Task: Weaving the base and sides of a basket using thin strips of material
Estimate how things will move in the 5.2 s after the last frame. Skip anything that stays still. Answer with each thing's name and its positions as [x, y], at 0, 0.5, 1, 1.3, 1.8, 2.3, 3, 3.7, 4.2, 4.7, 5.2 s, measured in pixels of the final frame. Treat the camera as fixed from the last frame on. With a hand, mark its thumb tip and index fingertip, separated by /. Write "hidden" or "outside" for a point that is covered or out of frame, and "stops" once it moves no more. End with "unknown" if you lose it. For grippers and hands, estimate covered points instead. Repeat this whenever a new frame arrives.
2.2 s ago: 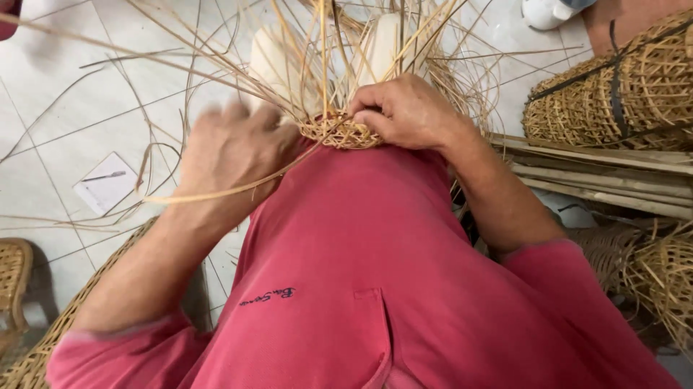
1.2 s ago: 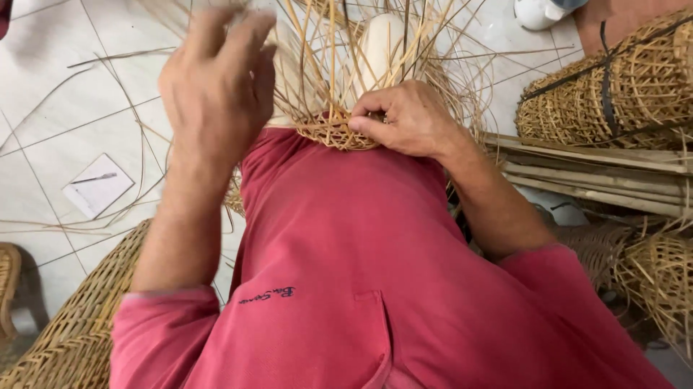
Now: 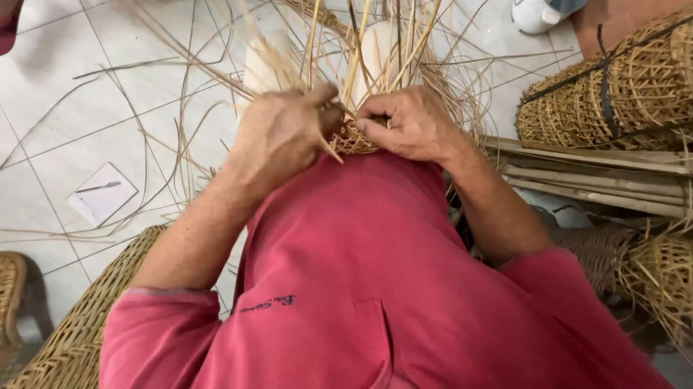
small partly woven basket with loose strips: [349, 135] [351, 137] [352, 136] [349, 139] [354, 137] [358, 138] [359, 134] [351, 139] [365, 126] [289, 21] [341, 73]
left hand: [329, 126]/[330, 118] [336, 129]/[345, 128] [342, 128]/[344, 121] [343, 127]/[344, 119] [342, 128]/[345, 119] [343, 132]/[344, 128] [342, 124]/[341, 120] [343, 124]/[340, 120] [337, 109]/[335, 106] [191, 22]/[197, 25] [275, 65]/[281, 67]
right hand: [361, 128]/[364, 132] [364, 125]/[364, 131] [363, 122]/[362, 127] [358, 120]/[362, 129] [362, 115]/[363, 127] [357, 108]/[354, 114] [381, 115]/[372, 103] [374, 143]/[362, 129] unknown

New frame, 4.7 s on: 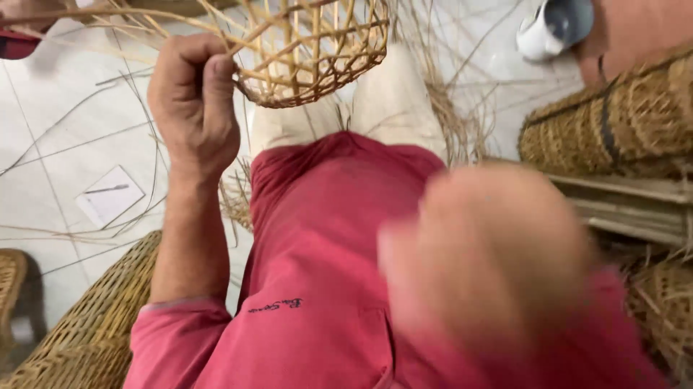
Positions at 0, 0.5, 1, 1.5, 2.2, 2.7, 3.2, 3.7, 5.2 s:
small partly woven basket with loose strips: [312, 54] [356, 99] [378, 116] [383, 103] [377, 151] [361, 165] [361, 166] [360, 159] [349, 153]
left hand: [224, 56]/[230, 58] [296, 92]/[301, 94] [339, 136]/[341, 126] [313, 130]/[285, 142] [353, 141]/[351, 136] [346, 151]/[344, 145] [354, 151]/[351, 149] [350, 146]/[351, 138] [315, 97]/[290, 117]
right hand: [155, 124]/[31, 34] [398, 123]/[423, 55] [397, 141]/[431, 86] [426, 122]/[439, 95] [411, 156]/[411, 144] [369, 152]/[353, 127] [372, 144]/[355, 129] [373, 141]/[365, 144] [363, 134]/[362, 141]

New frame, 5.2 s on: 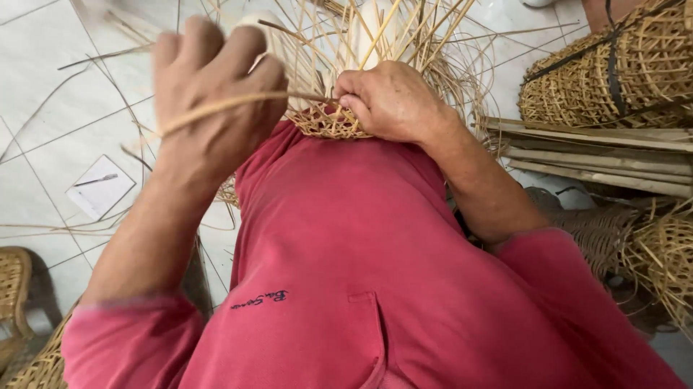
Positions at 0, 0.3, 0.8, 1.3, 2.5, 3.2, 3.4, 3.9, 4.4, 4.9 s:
left hand: [285, 51]/[257, 76] [280, 125]/[270, 102] [311, 81]/[294, 83] [293, 127]/[280, 129] [321, 94]/[323, 67] [322, 117]/[316, 116] [325, 113]/[321, 108] [322, 107]/[321, 102] [323, 104]/[320, 93] [328, 109]/[337, 102]
right hand: [348, 96]/[347, 104] [350, 98]/[341, 102] [346, 103]/[340, 106] [352, 103]/[342, 109] [352, 101]/[353, 106] [342, 107]/[343, 111] [342, 106]/[346, 112] [342, 103]/[344, 107] [332, 96]/[346, 108] [341, 91]/[349, 104]

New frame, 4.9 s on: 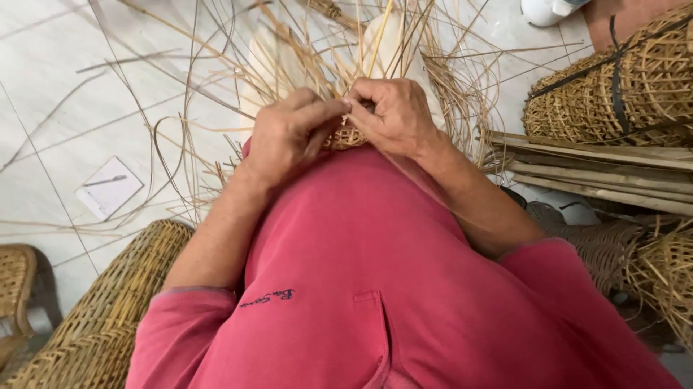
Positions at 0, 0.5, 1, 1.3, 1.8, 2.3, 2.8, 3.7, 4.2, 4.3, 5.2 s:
left hand: [334, 116]/[343, 109] [323, 109]/[324, 96] [327, 112]/[333, 101] [327, 113]/[335, 102] [332, 116]/[337, 106] [322, 132]/[319, 112] [322, 97]/[314, 93] [284, 176]/[277, 182] unknown
right hand: [346, 99]/[354, 112] [356, 120]/[347, 96] [346, 118]/[346, 99] [358, 110]/[352, 90] [353, 106]/[350, 103] [353, 109]/[346, 110] [350, 115]/[349, 117] [354, 111]/[343, 108] [348, 111]/[354, 111] [358, 106]/[364, 109] [360, 107]/[364, 112]

